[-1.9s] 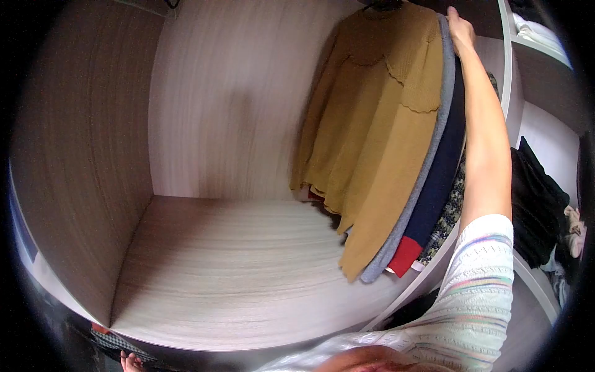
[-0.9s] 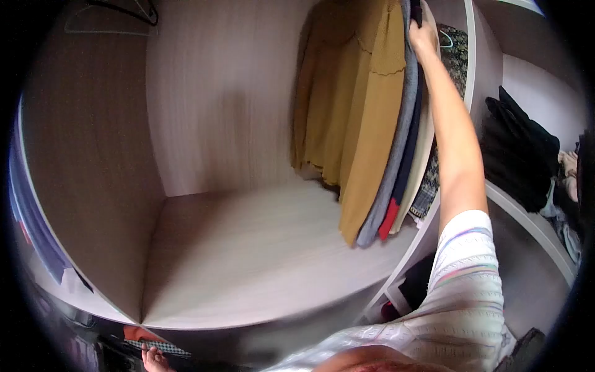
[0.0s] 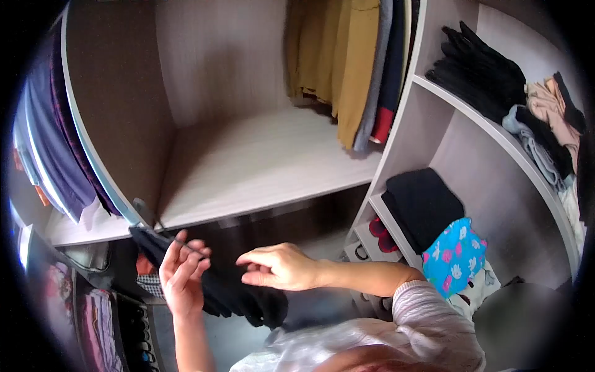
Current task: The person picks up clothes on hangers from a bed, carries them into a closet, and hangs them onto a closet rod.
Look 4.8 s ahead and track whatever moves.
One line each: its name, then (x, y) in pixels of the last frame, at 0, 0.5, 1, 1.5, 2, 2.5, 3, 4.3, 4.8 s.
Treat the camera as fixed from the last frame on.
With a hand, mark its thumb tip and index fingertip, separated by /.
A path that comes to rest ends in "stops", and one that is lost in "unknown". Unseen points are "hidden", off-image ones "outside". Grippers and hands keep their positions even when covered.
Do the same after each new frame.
black long-sleeved sweater on grey hanger: (228, 293) (321, 228) (355, 95) (330, 47) (329, 31) (334, 29) (321, 33) (313, 103) hidden
left hand: (192, 257)/(184, 234) (298, 157)/(296, 129) (198, 184)/(202, 174) (199, 193)/(201, 186) (202, 190)/(203, 185) (201, 191)/(201, 185) (200, 193)/(203, 188) (206, 193)/(208, 187) (432, 252)/(438, 241)
right hand: (249, 277)/(245, 259) (380, 176)/(383, 181) outside outside outside outside outside (344, 319)/(345, 318) (371, 369)/(372, 368)

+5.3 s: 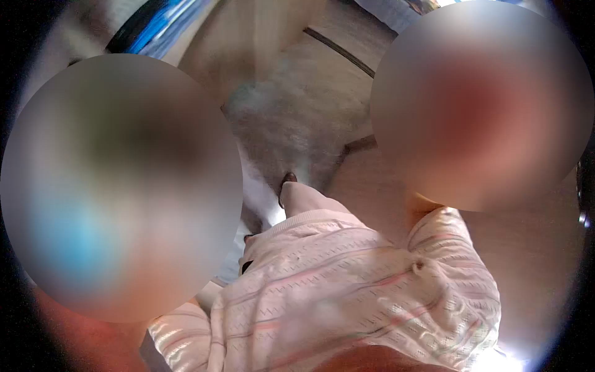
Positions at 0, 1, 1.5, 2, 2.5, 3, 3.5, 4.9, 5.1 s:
green and yellow floral blouse on blue hanger: hidden (440, 14) (440, 14) (440, 14) (440, 14) (440, 14) (441, 13) outside outside
right hand: (471, 114)/(459, 86) outside outside (432, 2)/(430, 2) (449, 26)/(447, 26) (458, 27)/(456, 28) (453, 19)/(452, 20) (458, 1)/(458, 1) (457, 1)/(455, 1)

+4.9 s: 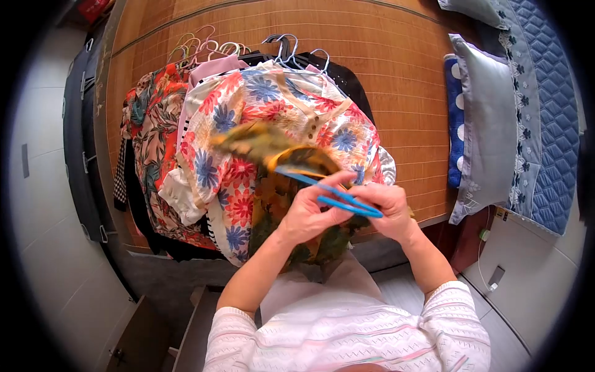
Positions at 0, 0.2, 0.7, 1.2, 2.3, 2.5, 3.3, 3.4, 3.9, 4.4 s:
green and yellow floral blouse on blue hanger: (293, 191) (277, 196) (274, 188) (267, 198) (250, 194) (247, 191) (220, 186) (219, 188) (214, 190) (220, 215)
white blouse with red and blue flowers on hanger: (279, 126) (279, 126) (275, 128) (264, 135) (270, 152) (271, 150) (234, 223) (234, 226) (218, 244) (203, 274)
cream printed collared shirt on hanger: (181, 195) (181, 195) (181, 195) (181, 195) (286, 114) (288, 113) (262, 180) (264, 182) (260, 184) (263, 174)
black and white striped top on hanger: hidden hidden hidden hidden hidden hidden (309, 191) (310, 193) (321, 201) (331, 250)
pink top on black hanger: (216, 68) (216, 68) (216, 68) (216, 68) (216, 68) (216, 68) (193, 104) (193, 105) (186, 119) (261, 149)
black polka-dot top on black hanger: hidden hidden hidden (340, 76) (340, 76) (329, 85) (289, 123) (284, 125) (242, 131) (228, 159)
left hand: (345, 207)/(348, 180) (326, 206)/(332, 193) (311, 203)/(318, 197) (308, 191)/(304, 183) (300, 205)/(305, 202) (299, 199)/(304, 198) (282, 204)/(281, 197) (283, 206)/(282, 199) (281, 226)/(280, 223) (287, 255)/(286, 254)
right hand: (356, 201)/(350, 193) (348, 144)/(342, 144) (356, 101)/(356, 99) (332, 196)/(327, 186) (332, 102)/(337, 88) (339, 100)/(341, 97) (326, 203)/(326, 185) (316, 179)/(315, 152) (276, 171)/(283, 171) (273, 222)/(281, 232)

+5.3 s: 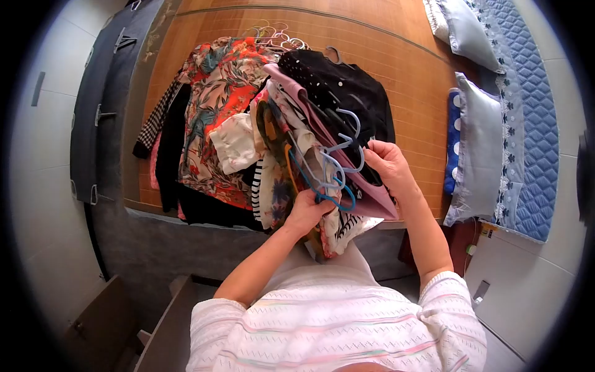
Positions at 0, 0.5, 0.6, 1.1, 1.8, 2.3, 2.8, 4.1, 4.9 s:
green and yellow floral blouse on blue hanger: (281, 158) (276, 149) (270, 141) (260, 153) hidden hidden (322, 138) (348, 150) (348, 150)
white blouse with red and blue flowers on hanger: (277, 186) (279, 191) (278, 190) (272, 190) hidden hidden (258, 152) hidden hidden
cream printed collared shirt on hanger: (302, 144) (295, 145) (290, 137) (288, 159) (286, 189) (372, 228) (384, 103) hidden hidden
black and white striped top on hanger: (346, 223) (353, 222) (351, 224) (339, 217) hidden hidden hidden (340, 101) (340, 101)
pink top on black hanger: (321, 135) (319, 149) (318, 151) (302, 150) (309, 167) (371, 215) (343, 76) (322, 45) hidden
black polka-dot top on black hanger: (325, 102) (324, 125) (321, 122) (316, 132) (366, 121) (439, 136) (467, 174) (286, 121) (276, 117)
black buttoned cardigan on grey hanger: (353, 93) (353, 93) (353, 93) (353, 93) (353, 93) (353, 93) (353, 93) (353, 93) (275, 76)
left hand: (335, 200)/(338, 197) (332, 207)/(333, 199) (325, 202)/(326, 191) (310, 193)/(310, 178) (289, 206)/(281, 182) (358, 274)/(357, 224) (433, 139)/(433, 132) (253, 115)/(255, 113) (246, 131)/(246, 132)
right hand: (362, 153)/(362, 161) (343, 167)/(348, 171) (339, 172)/(344, 175) (344, 183)/(346, 184) (435, 142)/(429, 142) (534, 201)/(533, 190) (523, 205)/(522, 197) (281, 68)/(280, 69) (301, 49)/(304, 47)

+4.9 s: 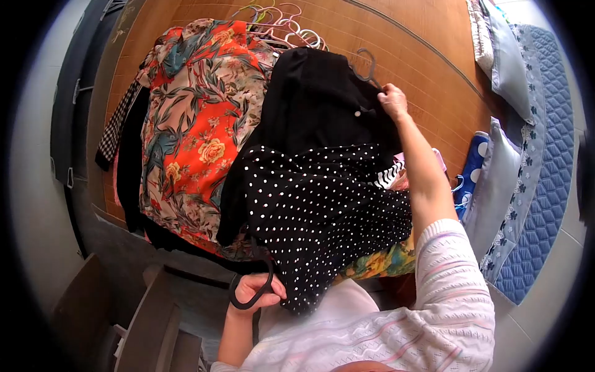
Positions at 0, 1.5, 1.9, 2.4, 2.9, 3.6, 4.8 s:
black polka-dot top on black hanger: (316, 214) outside outside (204, 360) (189, 340) (172, 314) (191, 341)
black buttoned cardigan on grey hanger: (321, 107) hidden (207, 353) (174, 344) (177, 303) (163, 268) (179, 308)
orange floral blouse on hanger: (200, 130) (200, 130) (200, 130) (200, 130) (200, 130) (259, 133) (251, 144)
left hand: (280, 300)/(278, 295) outside outside (182, 368)/(175, 364) (164, 338)/(161, 336) (143, 305)/(140, 304) (175, 340)/(171, 337)

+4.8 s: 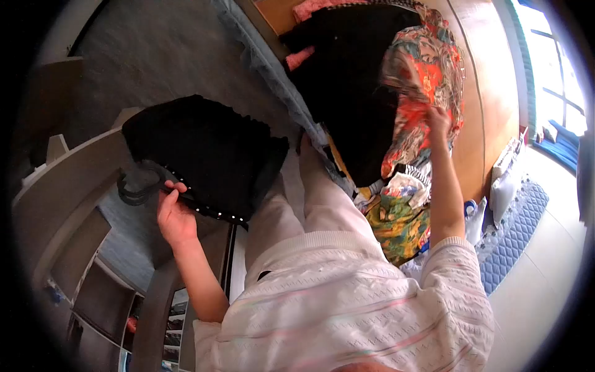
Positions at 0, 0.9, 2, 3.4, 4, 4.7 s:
black polka-dot top on black hanger: (205, 209) (185, 206) (121, 279) (143, 335) (133, 339) (133, 348)
black buttoned cardigan on grey hanger: (205, 153) (187, 164) (120, 265) (104, 313) (104, 317) (97, 343)
orange floral blouse on hanger: (423, 93) (452, 118) hidden hidden hidden hidden
left hand: (173, 194)/(169, 185) (149, 198)/(145, 189) (120, 279)/(115, 271) (141, 336)/(141, 334) (132, 340)/(133, 339) (133, 349)/(134, 348)
right hand: (428, 106)/(427, 107) (431, 153)/(430, 153) (115, 254)/(111, 247) (92, 313)/(92, 311) (94, 319)/(94, 318) (90, 351)/(89, 350)

